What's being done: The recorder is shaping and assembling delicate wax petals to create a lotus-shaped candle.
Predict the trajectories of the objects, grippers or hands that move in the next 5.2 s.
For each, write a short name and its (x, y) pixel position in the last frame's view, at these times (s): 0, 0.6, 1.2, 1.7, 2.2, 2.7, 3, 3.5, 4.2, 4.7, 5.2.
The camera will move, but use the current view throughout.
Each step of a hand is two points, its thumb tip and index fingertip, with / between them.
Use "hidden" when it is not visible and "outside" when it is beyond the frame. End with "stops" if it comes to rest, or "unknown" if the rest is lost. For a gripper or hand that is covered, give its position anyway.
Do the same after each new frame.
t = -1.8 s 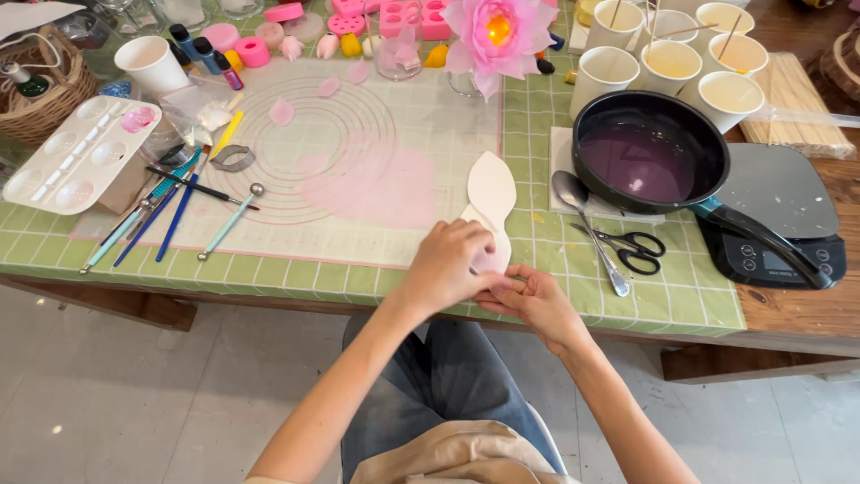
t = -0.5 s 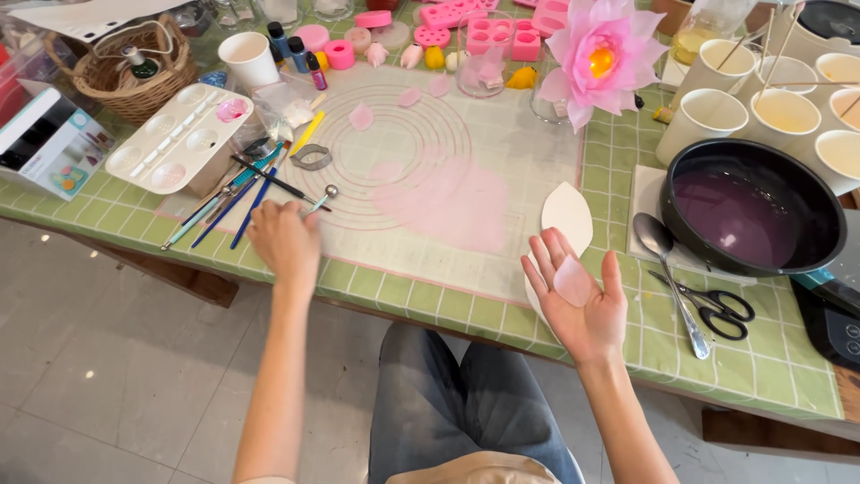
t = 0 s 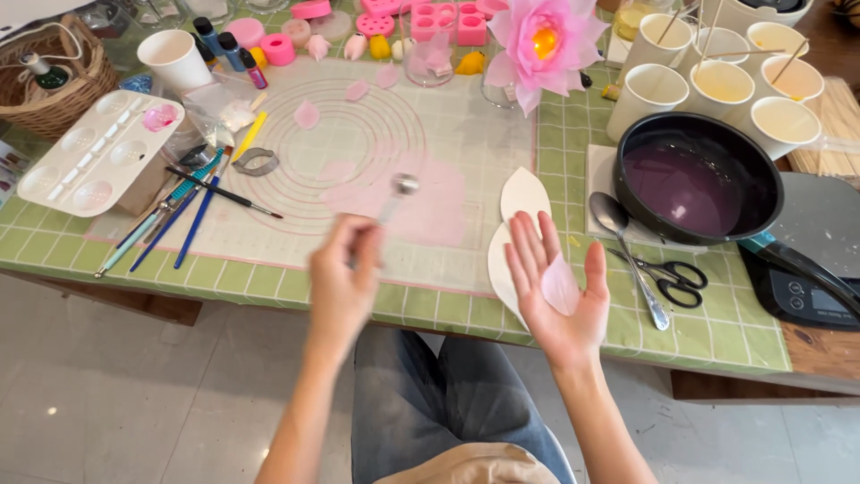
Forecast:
teal ball-tipped modelling tool: (380, 223) (530, 303) (531, 297) (529, 304) (517, 292) (526, 293) (537, 311) (544, 314) (554, 317) (549, 290) (473, 272)
left hand: (376, 231)/(378, 234) (529, 305)/(508, 312) (527, 300)/(509, 299) (527, 307)/(504, 310) (519, 293)/(499, 297) (519, 294)/(497, 301) (531, 310)/(511, 312) (531, 309)/(515, 314) (545, 318)/(520, 303) (533, 283)/(511, 296) (461, 276)/(458, 267)
right hand: (595, 244)/(542, 211) (604, 248)/(538, 231) (614, 249)/(539, 245) (608, 251)/(541, 244) (593, 245)/(532, 248) (594, 243)/(538, 243) (608, 242)/(546, 234) (608, 243)/(548, 237) (616, 247)/(535, 244) (602, 251)/(539, 258) (560, 264)/(539, 235)

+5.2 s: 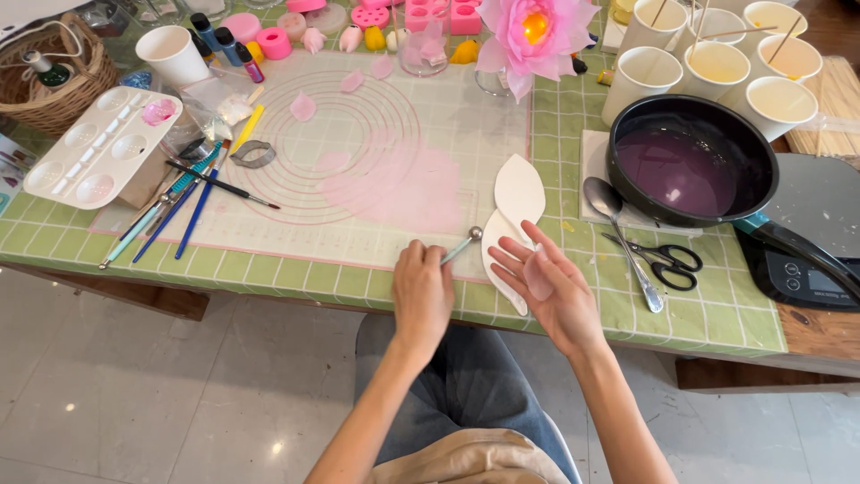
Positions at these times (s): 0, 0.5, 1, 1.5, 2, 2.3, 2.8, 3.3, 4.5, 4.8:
pink wax petal: (537, 278) (519, 293) (516, 287) (510, 287) (512, 301) (509, 300) (505, 281) (510, 271) (498, 265) (479, 254)
left hand: (448, 265)/(444, 256) (498, 261)/(496, 252) (508, 267)/(504, 269) (491, 269)/(499, 257) (493, 287)/(499, 279) (491, 282)/(496, 272) (495, 274)/(496, 267) (477, 259)/(479, 261) (494, 267)/(480, 274) (471, 258)/(459, 263)
right hand: (543, 249)/(523, 222) (526, 270)/(529, 219) (524, 269)/(515, 265) (515, 276)/(499, 279) (508, 287)/(494, 291) (506, 285)/(493, 288) (511, 275)/(506, 265) (517, 266)/(514, 246) (509, 255)/(513, 241) (504, 245)/(504, 231)

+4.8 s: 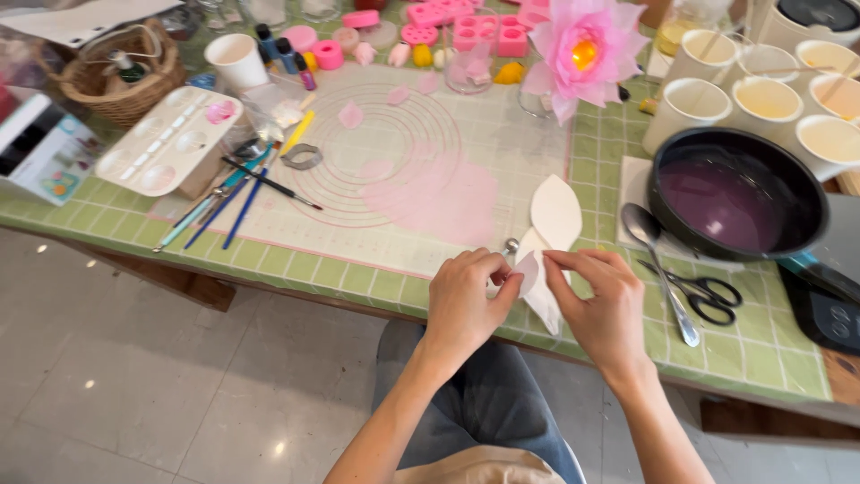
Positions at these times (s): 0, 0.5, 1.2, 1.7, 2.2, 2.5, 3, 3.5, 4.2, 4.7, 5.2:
pink wax petal: (525, 273) (355, 126) (380, 112) stops
pink wax petal: (378, 169) hidden hidden hidden (384, 163) (376, 161) (398, 158) (530, 257) (540, 282) stops
white leaf-shaped silicone mold half: (556, 212) (556, 212) (556, 212) (556, 212) (556, 212) (542, 207) (557, 204) (554, 209) (558, 205) (577, 189) (586, 182)
left hand: (514, 275)/(501, 279) (356, 127)/(347, 135) (365, 149)/(378, 147) (382, 163)/(390, 159) (370, 168)/(386, 161) (374, 165)/(375, 157) (393, 149)/(389, 145) (529, 242)/(532, 237) (533, 316)/(542, 296) (543, 316)/(541, 303) (550, 163)/(541, 170)
right hand: (550, 266)/(550, 252) (576, 244)/(577, 233) (580, 243)/(580, 235) (574, 241)/(575, 232) (573, 241)/(574, 232) (537, 248)/(548, 225) (571, 240)/(571, 226) (601, 288)/(599, 276) (569, 253)/(579, 232) (607, 200)/(604, 200) (625, 180)/(620, 182)

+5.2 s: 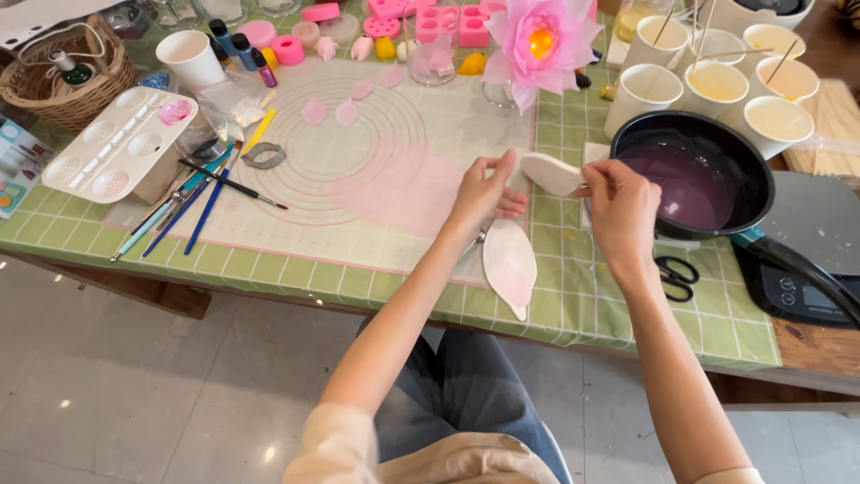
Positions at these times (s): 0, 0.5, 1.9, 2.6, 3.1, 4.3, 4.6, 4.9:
white leaf-shaped silicone mold half: (551, 173) (519, 212) (470, 189) (505, 231) (516, 256) stops
left hand: (516, 156)/(509, 162) (490, 207)/(490, 184) (432, 193)/(431, 170) (474, 224)/(473, 201) (491, 255)/(488, 233) (491, 263)/(487, 243) (491, 264)/(490, 256) (518, 322)/(518, 315)
right hand: (589, 168)/(585, 170) (540, 292)/(538, 256) (534, 289)/(520, 276) (527, 321)/(518, 290) (605, 280)/(599, 239) (517, 322)/(532, 262) (519, 321)/(534, 263) (533, 337)/(531, 286)

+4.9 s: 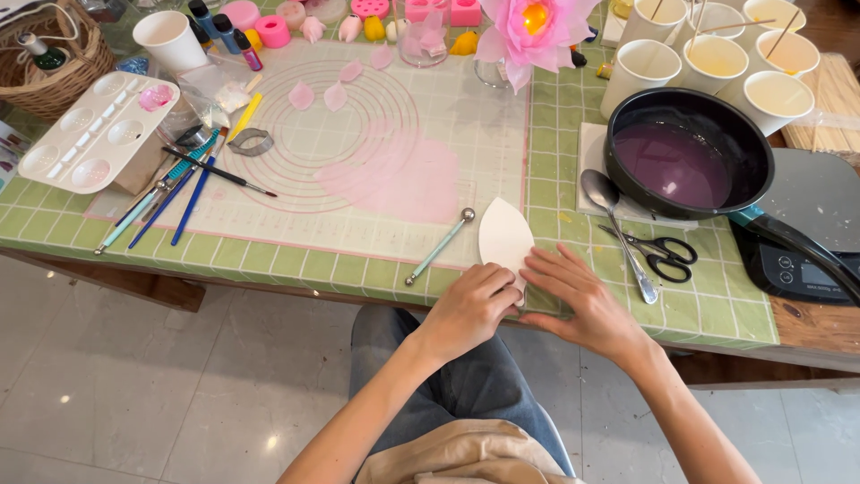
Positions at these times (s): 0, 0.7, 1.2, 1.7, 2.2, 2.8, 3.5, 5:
left hand: (513, 307)/(512, 300) (514, 302)/(515, 291) (508, 291)/(519, 273) (522, 290)/(523, 259) (520, 292)/(510, 266) (507, 269)/(504, 260) (495, 256)/(491, 252) (488, 254)/(493, 251)
right hand: (527, 322)/(526, 271) (534, 305)/(530, 276) (553, 291)/(524, 274) (526, 280)/(523, 267) (527, 281)/(521, 269) (529, 271)/(527, 252) (529, 267)/(524, 245) (534, 268)/(522, 238)

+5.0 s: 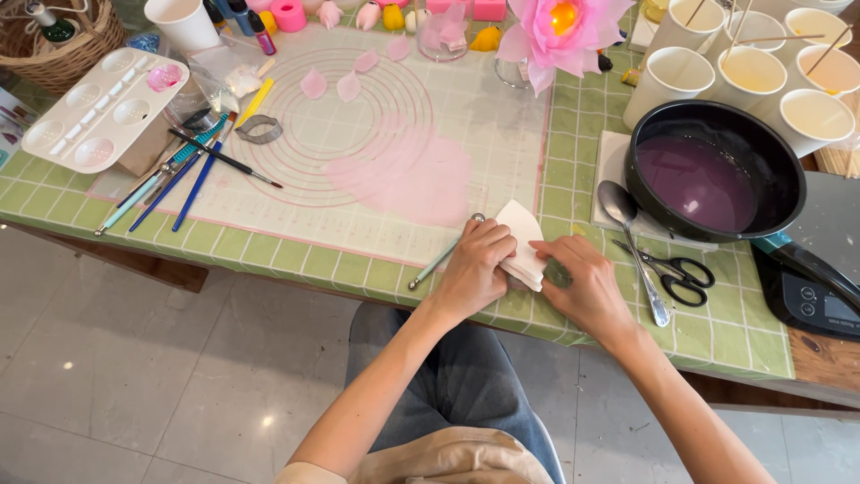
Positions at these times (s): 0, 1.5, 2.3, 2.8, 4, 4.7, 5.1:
white leaf-shaped silicone mold half: (521, 242) (521, 236) (521, 231) (521, 232) (520, 241) (524, 251) (523, 164)
white leaf-shaped silicone mold half: (520, 277) (522, 260) (521, 263) (525, 267) (543, 303) (529, 301) (529, 301)
left hand: (498, 260)/(504, 258) (518, 267)/(522, 239) (506, 258)/(513, 237) (511, 262)/(518, 236) (528, 283)/(524, 268) (512, 277)/(515, 270) (513, 162)/(516, 159)
right hand: (544, 278)/(534, 247) (538, 264)/(526, 240) (530, 260)/(516, 240) (531, 261)/(516, 244) (542, 283)/(543, 262) (539, 298)/(518, 285) (531, 301)/(518, 289)

